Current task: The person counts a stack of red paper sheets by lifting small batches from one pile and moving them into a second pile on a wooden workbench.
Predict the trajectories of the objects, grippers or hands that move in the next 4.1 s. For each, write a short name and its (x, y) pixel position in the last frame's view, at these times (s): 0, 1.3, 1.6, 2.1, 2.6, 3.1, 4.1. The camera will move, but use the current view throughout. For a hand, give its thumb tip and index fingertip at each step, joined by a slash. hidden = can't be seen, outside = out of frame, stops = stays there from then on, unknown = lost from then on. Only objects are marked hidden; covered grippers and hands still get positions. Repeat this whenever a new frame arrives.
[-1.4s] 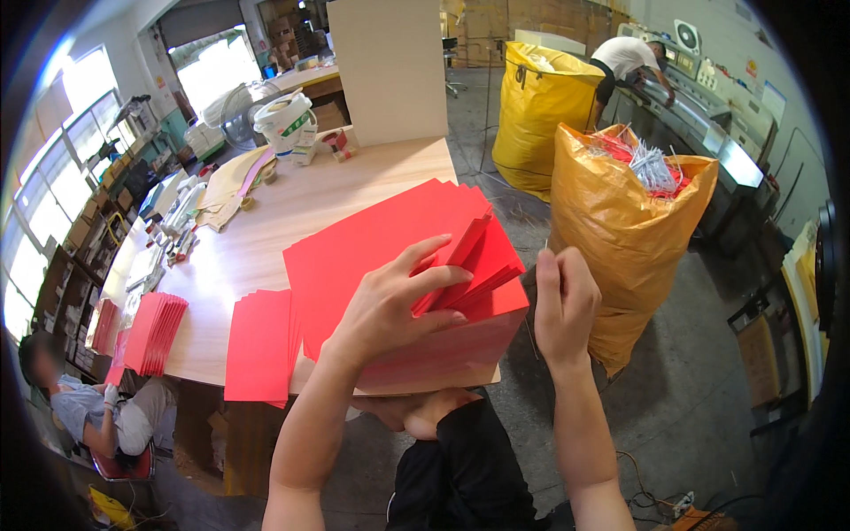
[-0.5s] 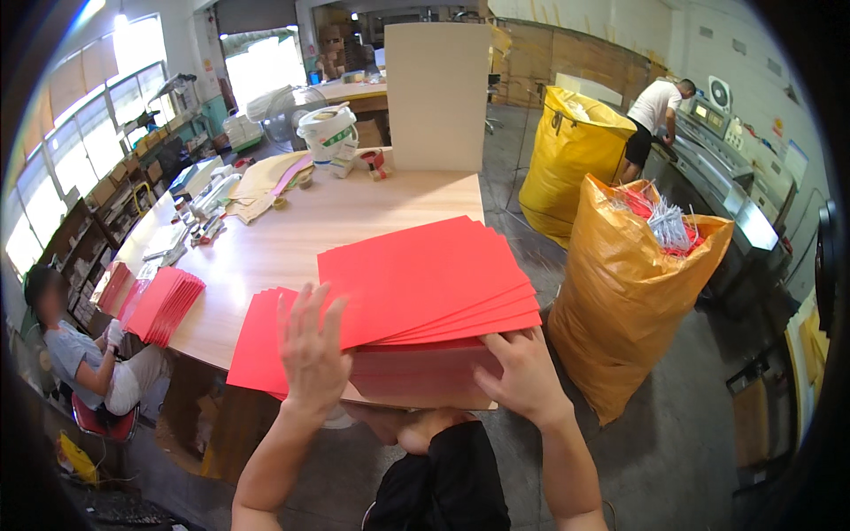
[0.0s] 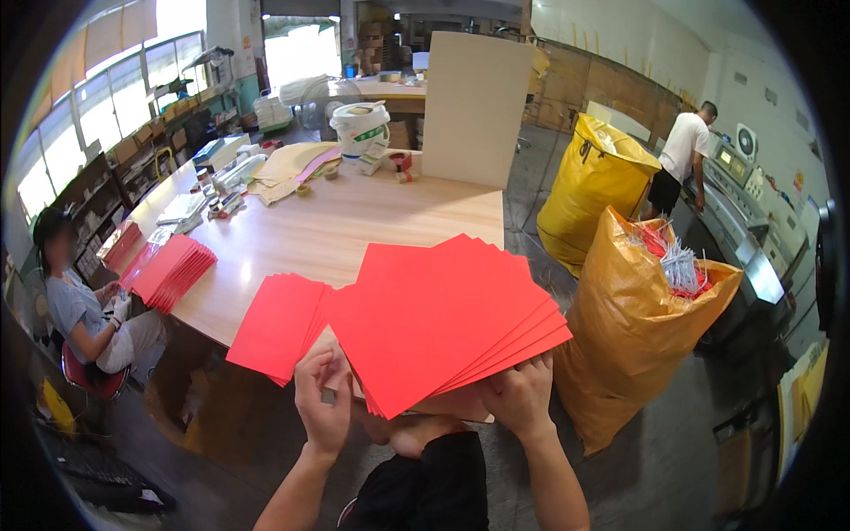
batch of red paper sheets: (438, 316) (281, 323) stops
left hand: (349, 373)/(343, 350) (267, 358)/(280, 355) (263, 356)/(279, 354) (292, 332)/(296, 326) (457, 321)/(468, 311) (464, 337)/(472, 311) (464, 351)/(490, 302)
right hand: (484, 372)/(489, 347) (498, 372)/(500, 334) (500, 372)/(500, 333) (567, 348)/(554, 350) (540, 349)/(557, 370) (535, 306)/(538, 340) (542, 298)/(541, 330)

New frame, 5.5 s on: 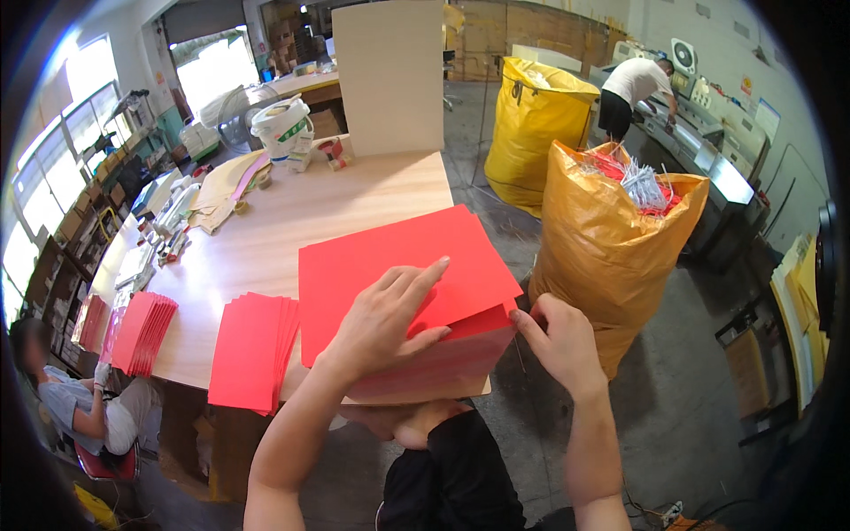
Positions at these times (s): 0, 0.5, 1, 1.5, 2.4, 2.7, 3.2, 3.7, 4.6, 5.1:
left hand: (443, 327)/(443, 255) (435, 311)/(448, 291) (442, 335)/(448, 290) (446, 331)/(450, 296) (447, 331)/(464, 287) (447, 327)/(453, 292) (440, 307)/(466, 282) (450, 337)/(458, 297) (445, 326)/(460, 294) (448, 331)/(458, 289)
right hand: (516, 313)/(538, 323) (495, 263)/(507, 295) (505, 260)/(512, 294) (507, 256)/(508, 290) (457, 355)/(453, 321) (484, 331)/(486, 318) (491, 281)/(508, 300) (506, 263)/(513, 295) (506, 266)/(513, 297) (522, 297)/(523, 311)

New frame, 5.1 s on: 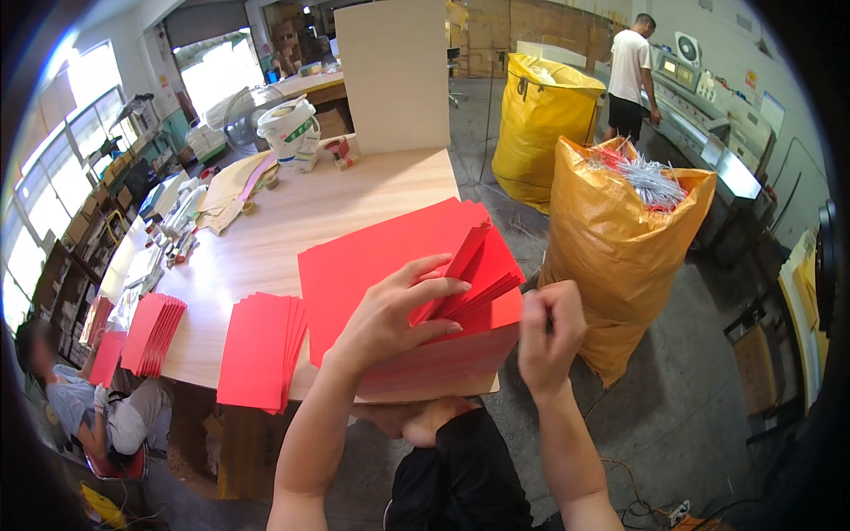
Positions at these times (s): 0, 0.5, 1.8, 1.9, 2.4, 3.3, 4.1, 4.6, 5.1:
batch of red paper sheets: (396, 265) (408, 267) (394, 263) (395, 263) (395, 263) (395, 263) (407, 264) (422, 287) (411, 303)
left hand: (455, 328)/(464, 285) (452, 333)/(470, 264) (461, 337)/(471, 292) (460, 336)/(470, 292) (459, 334)/(473, 289) (458, 332)/(468, 295) (420, 333)/(440, 282) (360, 380)/(343, 372) (362, 368)/(370, 346)
right hand: (528, 292)/(530, 307) (469, 352)/(464, 318) (512, 263)/(522, 295) (512, 263)/(522, 295) (518, 266)/(523, 299) (523, 265)/(527, 298) (451, 355)/(452, 319) (458, 356)/(462, 329) (467, 349)/(467, 325)

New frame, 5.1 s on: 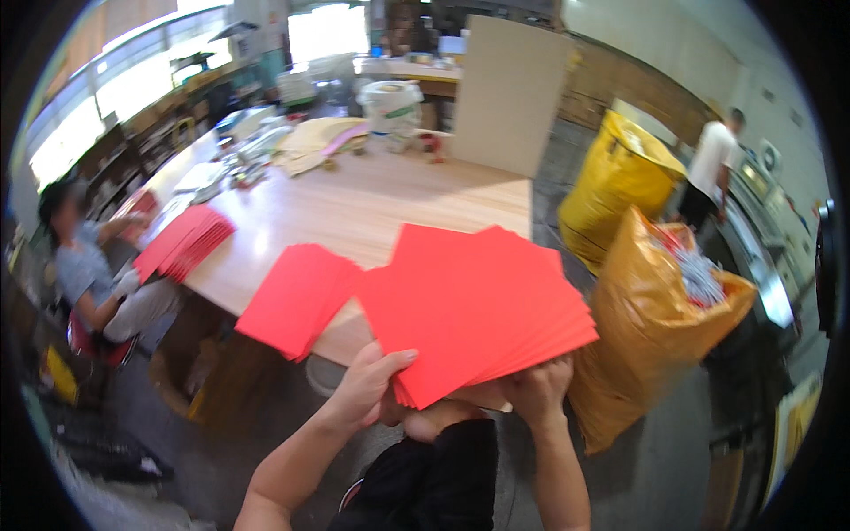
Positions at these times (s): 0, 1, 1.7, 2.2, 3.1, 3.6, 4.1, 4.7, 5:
batch of red paper sheets: (467, 305) (298, 295) stops
left hand: (410, 345)/(421, 328) (272, 327)/(280, 322) (484, 311)/(499, 298) (487, 312)/(504, 306) (494, 324)/(505, 287) (493, 345)/(509, 308) (494, 324)/(514, 305) (488, 337)/(524, 324) (498, 343)/(520, 314)
right hand: (502, 363)/(512, 342) (509, 356)/(521, 326) (573, 344)/(574, 364) (556, 300)/(565, 327) (568, 292)/(563, 323) (574, 287)/(570, 317) (572, 289)/(572, 321) (554, 333)/(559, 358) (553, 335)/(559, 358)

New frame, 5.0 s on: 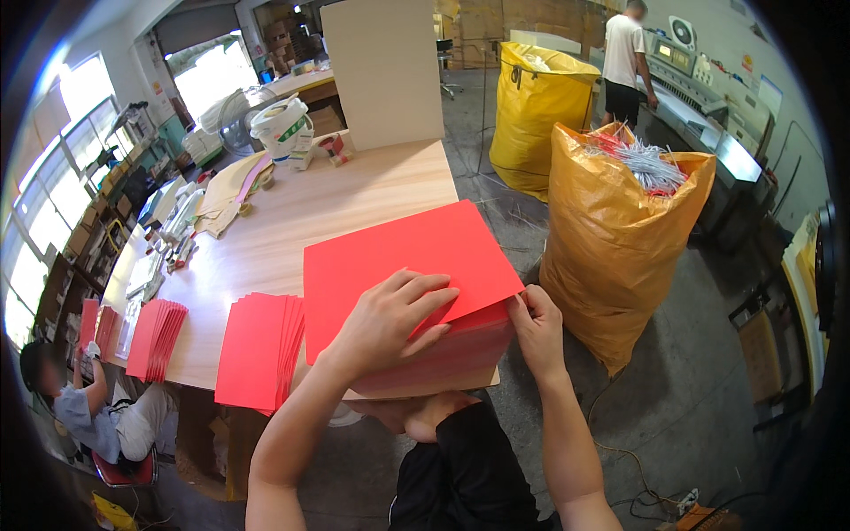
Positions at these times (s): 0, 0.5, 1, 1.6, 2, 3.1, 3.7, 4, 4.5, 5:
batch of red paper sheets: (406, 268) (400, 268) (395, 265) (394, 266) (392, 264) (401, 264) (393, 262) stops
left hand: (445, 328)/(456, 290) (440, 310)/(450, 265) (445, 324)/(448, 289) (436, 309)/(454, 276) (445, 327)/(455, 283) (451, 318)/(454, 266) (437, 299)/(462, 275) (445, 312)/(456, 286) (452, 333)/(456, 285) (432, 301)/(467, 272)
right hand: (507, 293)/(525, 313) (510, 296)/(534, 313) (490, 250)/(505, 282) (492, 248)/(507, 287) (500, 244)/(508, 279) (479, 330)/(479, 308) (495, 265)/(515, 296) (501, 251)/(515, 285) (502, 247)/(508, 284) (484, 255)/(496, 279)

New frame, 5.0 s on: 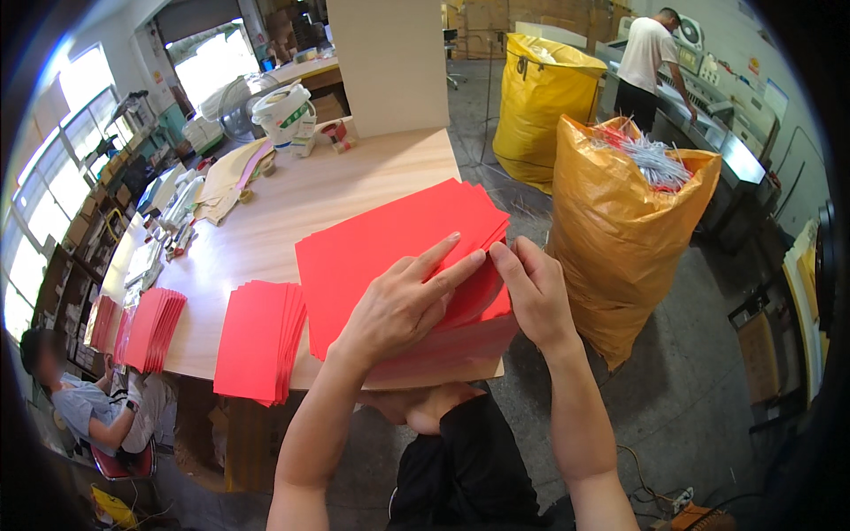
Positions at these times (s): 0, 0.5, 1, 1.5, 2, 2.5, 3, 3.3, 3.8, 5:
left hand: (438, 291)/(474, 262) (460, 320)/(464, 277) (453, 320)/(459, 273) (456, 323)/(485, 279) (458, 308)/(460, 250) (448, 288)/(475, 268) (460, 322)/(467, 275) (457, 321)/(465, 274) (452, 298)/(467, 275) (424, 314)/(455, 262)
right hand: (494, 245)/(504, 270) (507, 240)/(509, 274) (534, 236)/(524, 283) (475, 339)/(462, 308) (520, 298)/(516, 289) (503, 251)/(519, 278) (509, 244)/(517, 279) (518, 236)/(518, 282) (509, 244)/(512, 277) (474, 343)/(461, 302)

